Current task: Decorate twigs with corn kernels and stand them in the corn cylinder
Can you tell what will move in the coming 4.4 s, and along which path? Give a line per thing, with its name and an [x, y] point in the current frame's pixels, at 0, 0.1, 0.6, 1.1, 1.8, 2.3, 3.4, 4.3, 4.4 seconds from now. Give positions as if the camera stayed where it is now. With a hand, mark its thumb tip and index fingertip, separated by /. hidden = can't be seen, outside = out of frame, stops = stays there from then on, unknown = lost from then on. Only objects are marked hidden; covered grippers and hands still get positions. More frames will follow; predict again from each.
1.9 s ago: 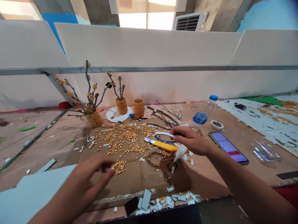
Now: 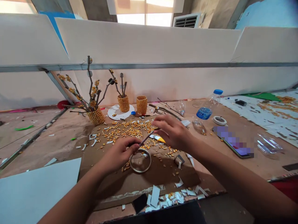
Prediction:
thin white tape roll: [140, 161] [140, 161] [139, 161] [148, 144] [157, 155] [157, 149] hidden [154, 152] [154, 152]
bare bent twig: [147, 138] [149, 124] [136, 116] [114, 132] [115, 145] [126, 144] [142, 132] [134, 137] [134, 137]
small glue bottle with yellow base: [190, 159] [190, 159] [190, 159] [190, 159] [190, 159] [190, 159] hidden hidden [190, 150]
left hand: [143, 145]/[143, 147] [142, 142]/[141, 146] [135, 134]/[134, 131] [141, 142]/[138, 138] [152, 153]/[149, 153] [151, 150]/[147, 156] [145, 141]/[146, 147] [150, 150]/[144, 150] [150, 150]/[144, 150]
right hand: [159, 129]/[153, 126] [166, 120]/[164, 114] [144, 171]/[144, 167] [157, 149]/[156, 152] [153, 156]/[151, 150] [153, 157]/[158, 162] [163, 141]/[159, 138] unknown

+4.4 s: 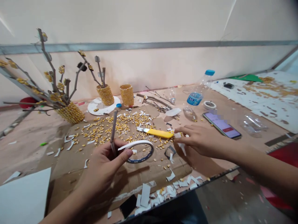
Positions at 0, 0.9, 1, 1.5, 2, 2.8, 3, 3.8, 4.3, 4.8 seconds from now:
thin white tape roll: [139, 151] [136, 149] [136, 149] [136, 149] [139, 153] [151, 141] stops
bare bent twig: [113, 137] [110, 135] [110, 135] [109, 136] [115, 138] [128, 144] [130, 144] [137, 150] [139, 153] [140, 154]
small glue bottle with yellow base: [180, 142] [180, 122] [180, 121] [188, 114] stops
short white tape strip: hidden hidden hidden hidden hidden [142, 130] [141, 130] [142, 129] [142, 133] [147, 137]
left hand: [133, 150]/[128, 150] [130, 145]/[125, 147] [131, 145]/[125, 147] [130, 145]/[126, 147] [134, 150]/[128, 151] [130, 147]/[137, 157] [133, 148]/[139, 150] [140, 158]/[143, 162] [143, 160]/[146, 162] [143, 162]/[144, 177]
right hand: [188, 140]/[175, 142] [178, 123]/[181, 124] [178, 121]/[181, 122] [186, 116]/[189, 115] [192, 113]/[195, 106] [147, 131]/[145, 131] [147, 134]/[144, 133] [144, 136]/[145, 134] [141, 140]/[141, 140] [144, 139]/[138, 139]

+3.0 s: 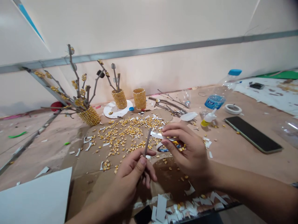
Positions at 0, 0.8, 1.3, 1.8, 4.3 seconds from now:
bare bent twig: [146, 149] [154, 156] [156, 159] [157, 161] hidden
short white tape strip: [157, 135] [158, 134] [159, 138] [165, 143] [160, 134]
left hand: [150, 154]/[155, 156] [158, 166]/[159, 169] [161, 168]/[163, 170] [160, 170]/[162, 186] unknown
right hand: [164, 140]/[162, 138] [161, 142]/[162, 140] [159, 146]/[159, 146] [163, 145]/[156, 145] [163, 141]/[159, 141]

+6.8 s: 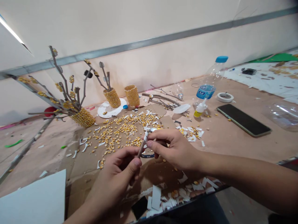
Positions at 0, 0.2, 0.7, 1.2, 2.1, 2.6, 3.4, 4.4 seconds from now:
thin white tape roll: [148, 151] [148, 151] hidden hidden hidden hidden [155, 143] [153, 145]
bare bent twig: [141, 150] [141, 149] [166, 191] [160, 191] [159, 188] [154, 196] [120, 182] [123, 186]
short white tape strip: [146, 136] [148, 137] [138, 152] [136, 151] [140, 150] [136, 155] [125, 141] [142, 152]
left hand: [139, 159]/[141, 154] [137, 154]/[140, 153] [149, 162]/[147, 168] [150, 158]/[145, 157] [149, 157]/[141, 156] [148, 155]/[141, 161] [129, 148]/[128, 146] [142, 154]/[143, 155]
right hand: [146, 144]/[145, 150] [146, 144]/[146, 152] [143, 151]/[140, 155] [144, 152]/[140, 153] [143, 150]/[144, 156] [143, 157]/[142, 163] [152, 155]/[143, 158] [144, 151]/[143, 153]

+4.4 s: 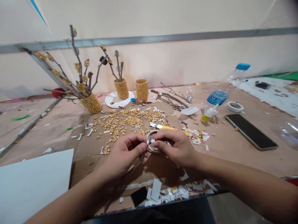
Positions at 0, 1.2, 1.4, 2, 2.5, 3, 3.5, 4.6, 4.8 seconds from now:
bare bent twig: [130, 170] [122, 182] [123, 184] [132, 181] [137, 169] [148, 170] [149, 172] [152, 174] [151, 175]
yellow utility knife: [170, 129] [170, 129] [166, 129] [170, 119] [173, 156] [174, 157] [179, 163] [182, 168] [183, 169]
short white tape strip: [151, 142] [150, 137] [148, 139] [148, 143] [148, 138] [153, 144] [155, 146] stops
left hand: [153, 144]/[151, 146] [152, 143]/[151, 145] [153, 144]/[150, 144] [155, 150]/[152, 145] [152, 146]/[152, 139] [157, 153]/[154, 145] [161, 154]/[156, 145] [161, 156]/[157, 146] [160, 158]/[156, 147]
right hand: [152, 143]/[151, 144] [164, 113]/[166, 128] [164, 127]/[166, 127] [166, 117]/[166, 121] [154, 139]/[160, 156] [156, 153]/[161, 165] [155, 158]/[162, 166] [155, 159]/[163, 169] [157, 159]/[163, 169]

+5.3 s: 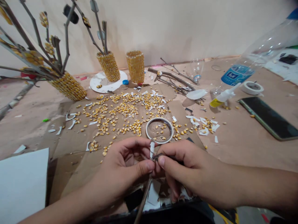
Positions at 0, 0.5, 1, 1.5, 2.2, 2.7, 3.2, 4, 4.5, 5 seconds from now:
bare bent twig: [146, 193] [146, 193] [149, 195] [142, 194] [149, 198] [151, 202] [144, 188] [118, 204] [127, 209] [132, 203]
yellow utility knife: [192, 180] [192, 181] [192, 186] [192, 184] [192, 187] [188, 179] [192, 181] [194, 178] [205, 182] [212, 180]
short white tape strip: [152, 149] [152, 149] [152, 150] [153, 149] [153, 152] [156, 150] [160, 148] [161, 152] [160, 152] [166, 142]
left hand: [158, 163]/[153, 146] [160, 164]/[155, 148] [161, 165]/[155, 148] [163, 163]/[156, 150] [163, 165]/[155, 151] [167, 172]/[158, 149] [165, 170]/[159, 161] [158, 158]/[153, 162] [168, 185]/[143, 170] [166, 171]/[141, 161]
right hand: [154, 164]/[163, 180] [152, 165]/[162, 179] [150, 163]/[162, 179] [153, 163]/[161, 178] [151, 160]/[164, 175] [148, 167]/[161, 167] [154, 169]/[167, 165] [157, 170]/[171, 169] [167, 161]/[177, 163] [181, 152]/[182, 155]

